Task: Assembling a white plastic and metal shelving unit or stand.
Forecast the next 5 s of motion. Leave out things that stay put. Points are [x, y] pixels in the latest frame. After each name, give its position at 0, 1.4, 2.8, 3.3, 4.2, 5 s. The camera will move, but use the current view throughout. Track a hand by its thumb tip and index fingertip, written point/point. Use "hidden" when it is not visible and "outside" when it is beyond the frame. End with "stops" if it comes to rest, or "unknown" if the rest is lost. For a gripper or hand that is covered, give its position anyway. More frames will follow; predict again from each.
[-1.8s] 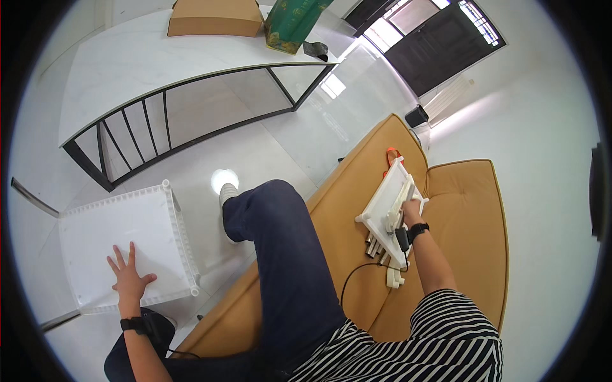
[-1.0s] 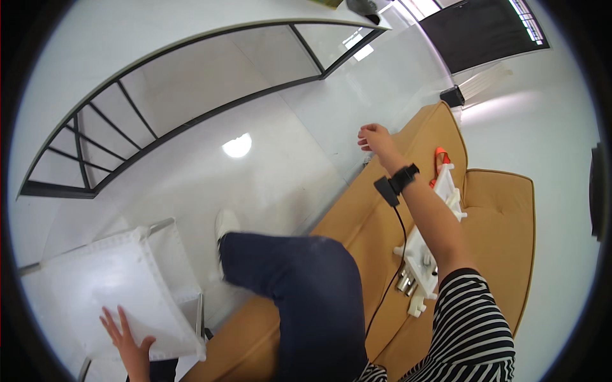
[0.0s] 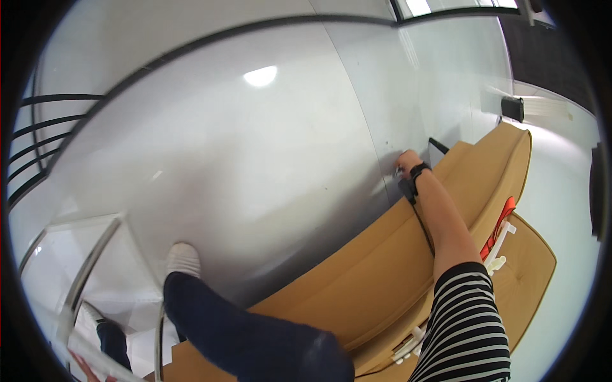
white plastic shelf unit: [91, 306] [67, 324] hidden hidden hidden hidden
left hand: [107, 375]/[79, 353] [109, 369]/[92, 351] unknown

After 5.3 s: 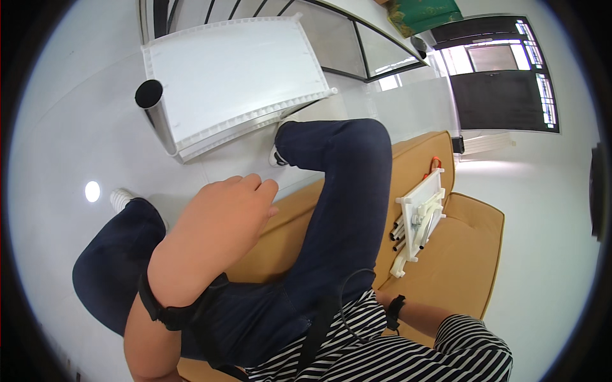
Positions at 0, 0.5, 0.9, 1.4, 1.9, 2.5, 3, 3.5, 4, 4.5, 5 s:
white plastic shelf unit: [237, 78] [237, 78] [237, 78] [237, 78] [230, 65] [233, 69] [235, 69] [244, 65] [244, 67] [255, 60] [247, 66]
shiny metal tube: [160, 119] [160, 119] [160, 119] [160, 119] [163, 125] [147, 151] [151, 135] [140, 150] [155, 130] [146, 149] [151, 140]
left hand: [267, 214]/[263, 199] [251, 207]/[241, 198] [233, 214]/[220, 202] [151, 163]/[131, 157] [158, 150]/[160, 139] [162, 159]/[169, 132] [161, 160]/[166, 133] [164, 147]/[170, 126] [166, 151]/[172, 127] [167, 139]/[179, 111] [168, 146]/[172, 128]
right hand: [355, 292]/[351, 285] [358, 314]/[357, 314] [394, 322]/[395, 327] [347, 123]/[335, 113] [164, 156]/[159, 119] [141, 165]/[138, 156] [130, 175]/[135, 148] [116, 187]/[130, 167] [124, 169]/[136, 138] [114, 181]/[132, 171] [118, 172]/[128, 149]

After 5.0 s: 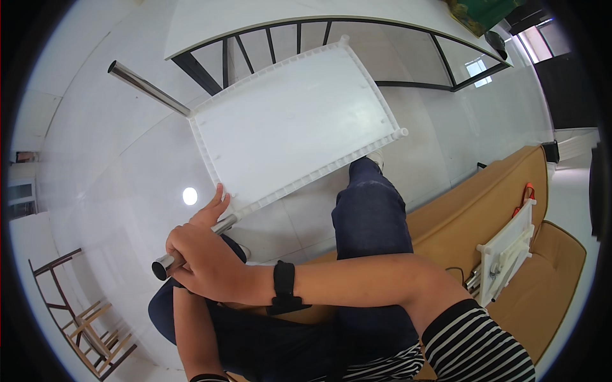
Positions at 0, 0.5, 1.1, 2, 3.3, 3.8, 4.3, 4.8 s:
white plastic shelf unit: [295, 126] [293, 125] [282, 129] stops
shiny metal tube: [194, 246] [194, 245] [197, 251] [206, 239] [199, 241] [191, 246] [197, 239] [196, 245]
left hand: [225, 221]/[230, 199] [217, 223]/[229, 204] [217, 226]/[226, 202] [219, 227]/[224, 199] [210, 225]/[224, 205] [200, 216]/[215, 193] [218, 217]/[223, 197] [213, 210]/[221, 192]
right hand: [176, 264]/[178, 253] [181, 270]/[181, 260] [175, 277]/[191, 262] [185, 263]/[192, 255] [183, 260]/[179, 233] [184, 266]/[164, 243] [191, 254]/[182, 236] [194, 262]/[180, 241]

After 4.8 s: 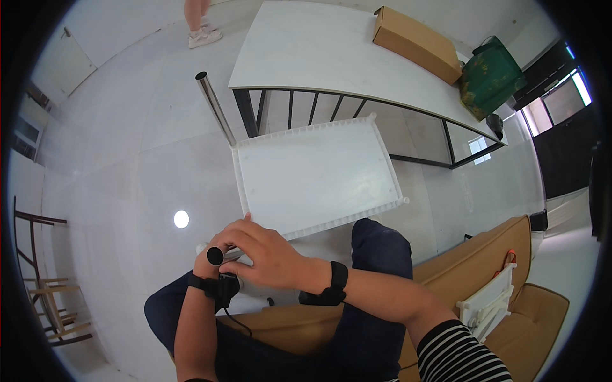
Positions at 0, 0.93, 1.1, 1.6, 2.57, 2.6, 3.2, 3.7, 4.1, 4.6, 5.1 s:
white plastic shelf unit: [318, 177] [314, 179] [316, 178] [314, 177] [318, 179] [316, 179] [305, 182] [323, 179] [320, 181] [315, 185] [310, 183]
shiny metal tube: [232, 252] [228, 255] [229, 255] [233, 250] [226, 269] [228, 260] [364, 191] [500, 300] [491, 327] [482, 329] [489, 317]
shiny metal tube: hidden hidden hidden hidden hidden hidden hidden hidden hidden [452, 319] [438, 335]
left hand: [238, 232]/[248, 219] [240, 231]/[248, 216] [244, 232]/[251, 217] [245, 235]/[251, 219] [248, 242]/[258, 225] [247, 245]/[258, 226] [249, 237]/[255, 223] [268, 239]/[263, 222] [255, 240]/[250, 221] [249, 241]/[247, 225] [244, 234]/[239, 209]
right hand: [227, 266]/[222, 244] [227, 263]/[226, 243] [231, 265]/[227, 247] [231, 261]/[229, 243] [232, 271]/[223, 258] [232, 268]/[223, 254] [384, 157]/[372, 150] [498, 306]/[513, 294] [464, 351]/[473, 343] [475, 334]/[476, 332] [425, 356]/[430, 347]

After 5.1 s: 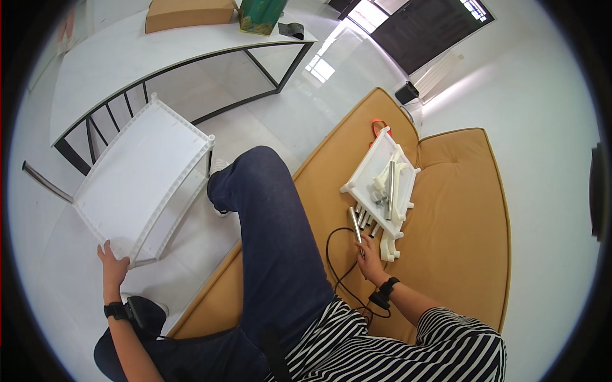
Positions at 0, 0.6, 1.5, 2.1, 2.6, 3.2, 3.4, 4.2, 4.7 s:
white plastic shelf unit: [142, 180] [145, 178] [135, 204] [116, 199] [135, 198] stops
shiny metal tube: [46, 183] [46, 183] [46, 183] [59, 247] [55, 247] [57, 252] [58, 252] [56, 249] [57, 255]
left hand: [123, 258]/[107, 240] [132, 259]/[115, 238] [146, 270]/[135, 261] [58, 231]/[61, 235] [48, 227]/[52, 248] [47, 233]/[54, 251] [50, 232]/[55, 255] [44, 230]/[52, 246] [43, 237]/[49, 257]
right hand: [359, 254]/[356, 244] [341, 246]/[348, 242] [298, 178]/[295, 176] [137, 239]/[133, 229] [151, 245]/[127, 221] stops

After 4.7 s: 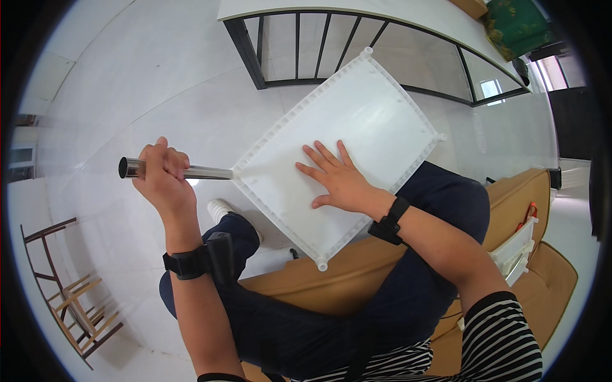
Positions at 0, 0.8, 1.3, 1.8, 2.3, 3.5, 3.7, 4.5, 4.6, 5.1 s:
left hand: [159, 139]/[159, 172] [151, 134]/[166, 167] [178, 144]/[169, 178] [179, 133]/[179, 137] [192, 129]/[192, 131] [285, 140]/[272, 151] [286, 152]/[271, 154] [290, 144]/[278, 147] [294, 147]/[281, 150] [202, 178]/[179, 167]
right hand: [315, 204]/[300, 165] [315, 203]/[301, 164] [315, 201]/[300, 162] [314, 200]/[300, 161] [312, 194]/[302, 162] [259, 246]/[253, 250] [266, 236]/[258, 243] [261, 237]/[250, 247] [262, 242]/[251, 251] [301, 228]/[297, 210]

